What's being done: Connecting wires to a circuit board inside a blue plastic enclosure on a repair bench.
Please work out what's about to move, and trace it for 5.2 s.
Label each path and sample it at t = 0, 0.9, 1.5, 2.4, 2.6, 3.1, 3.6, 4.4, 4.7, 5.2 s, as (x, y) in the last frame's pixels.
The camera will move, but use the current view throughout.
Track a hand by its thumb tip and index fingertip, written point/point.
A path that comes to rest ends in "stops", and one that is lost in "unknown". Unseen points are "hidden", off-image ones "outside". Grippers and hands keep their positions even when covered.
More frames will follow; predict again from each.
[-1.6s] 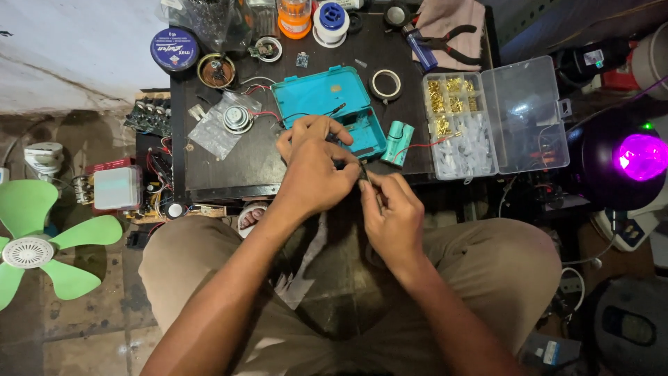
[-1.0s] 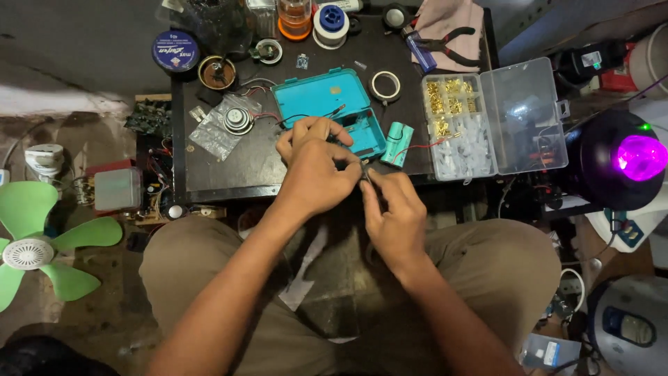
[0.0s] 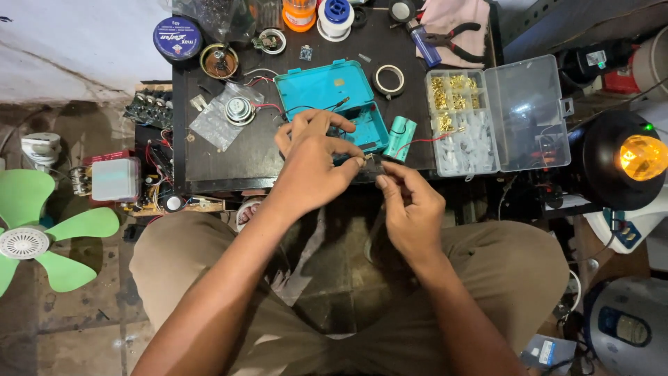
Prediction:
right hand: (385, 176)/(385, 165) (379, 171)/(377, 167) (376, 170)/(376, 164) (377, 174)/(372, 163) (374, 175)/(370, 164) (374, 176)/(368, 164) (370, 180)/(366, 171) (365, 180)/(364, 174) stops

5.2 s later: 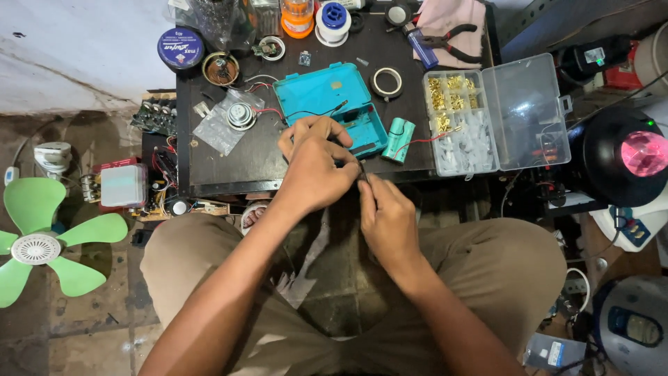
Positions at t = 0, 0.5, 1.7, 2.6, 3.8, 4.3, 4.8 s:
right hand: (362, 182)/(364, 177) (362, 185)/(363, 177) (366, 181)/(361, 168) (377, 175)/(370, 166) (369, 162)/(366, 175) (370, 163)/(371, 176) (364, 182)/(358, 195)

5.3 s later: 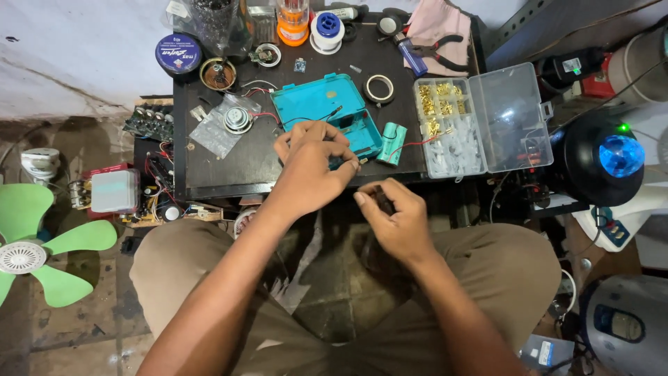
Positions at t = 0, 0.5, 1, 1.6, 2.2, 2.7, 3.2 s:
right hand: (359, 194)/(360, 195) (368, 173)/(366, 164) (372, 173)/(368, 169) (375, 178)/(374, 175) (378, 179)/(372, 164) (368, 173)/(369, 159) (372, 175)/(373, 160)

